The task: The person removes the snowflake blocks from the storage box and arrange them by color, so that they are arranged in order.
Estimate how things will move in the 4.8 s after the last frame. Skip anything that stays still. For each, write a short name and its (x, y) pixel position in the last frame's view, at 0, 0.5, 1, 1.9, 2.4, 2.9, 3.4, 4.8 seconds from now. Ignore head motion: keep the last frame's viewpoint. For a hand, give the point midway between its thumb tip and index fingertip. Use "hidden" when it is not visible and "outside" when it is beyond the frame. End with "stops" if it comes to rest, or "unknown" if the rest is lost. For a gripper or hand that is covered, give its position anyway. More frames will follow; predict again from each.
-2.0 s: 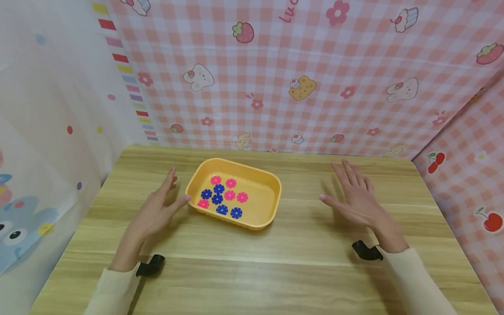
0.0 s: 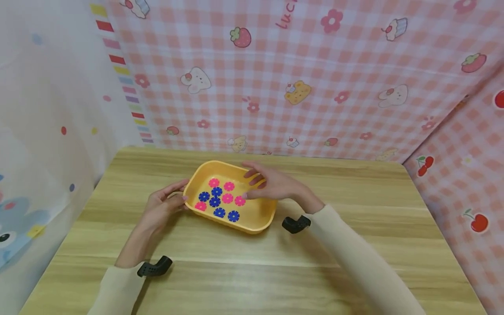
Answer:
pink snowflake block: (239, 201) (239, 201) (239, 201) (240, 201) (241, 202) (246, 197) (252, 192) (299, 185)
right hand: (242, 178) (235, 188) (238, 196) (241, 200) (243, 199) (249, 195) (255, 191) (299, 183)

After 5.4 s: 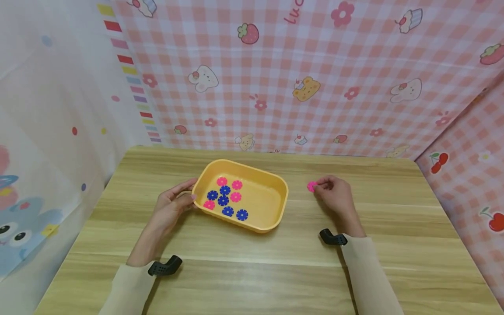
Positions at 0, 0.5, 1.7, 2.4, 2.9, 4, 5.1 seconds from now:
right hand: (313, 185) (313, 185) (300, 178) (283, 177) (265, 176) (239, 178) (234, 195)

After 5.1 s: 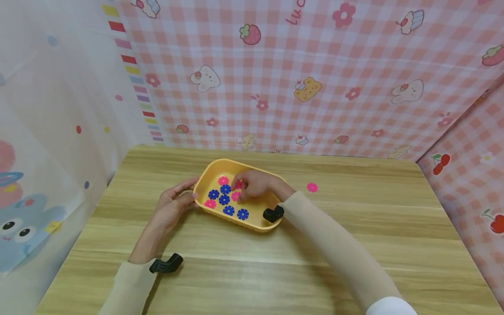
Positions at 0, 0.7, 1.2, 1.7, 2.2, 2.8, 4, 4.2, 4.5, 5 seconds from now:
pink snowflake block: (236, 197) (237, 198) (240, 194) (245, 190) (260, 189) (285, 182) (322, 186) stops
right hand: (236, 194) (236, 195) (242, 190) (248, 186) (263, 186) (287, 181) (321, 184) (324, 187) stops

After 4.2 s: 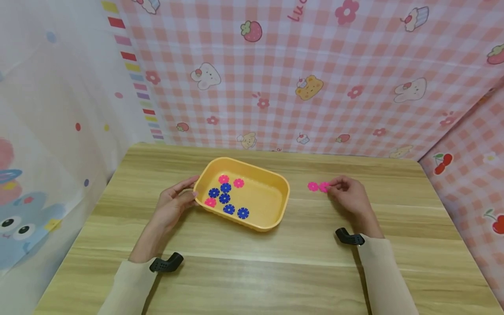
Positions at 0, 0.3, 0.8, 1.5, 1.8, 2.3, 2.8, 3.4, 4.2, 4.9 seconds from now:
right hand: (325, 186) (325, 186) (327, 184) (315, 176) (304, 173) (281, 168) (258, 166) (241, 171) (231, 185) (234, 191)

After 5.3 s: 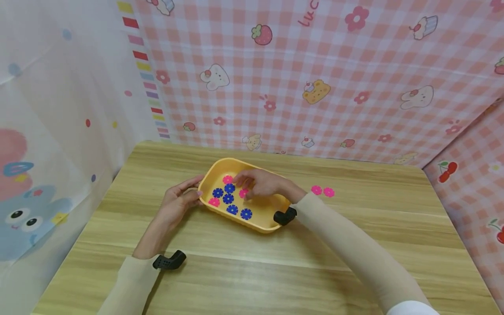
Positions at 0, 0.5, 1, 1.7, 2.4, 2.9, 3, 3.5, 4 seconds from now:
pink snowflake block: (244, 193) (243, 201) (243, 202) (246, 201) (255, 197) (268, 192) (272, 191) (291, 186) (314, 179)
right hand: (238, 190) (240, 194) (242, 199) (248, 197) (258, 193) (269, 190) (273, 189) (292, 185) (312, 179)

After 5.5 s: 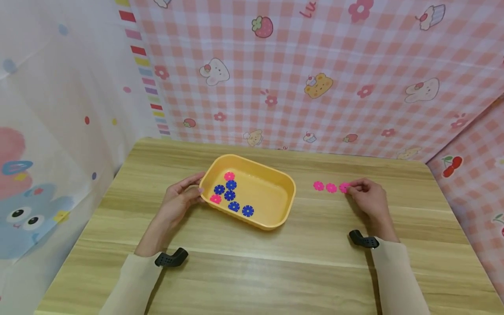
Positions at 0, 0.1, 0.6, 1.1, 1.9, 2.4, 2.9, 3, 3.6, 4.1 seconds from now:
right hand: (343, 186) (343, 186) (341, 186) (343, 185) (334, 170) (313, 168) (291, 166) (286, 166) (264, 164) (248, 166)

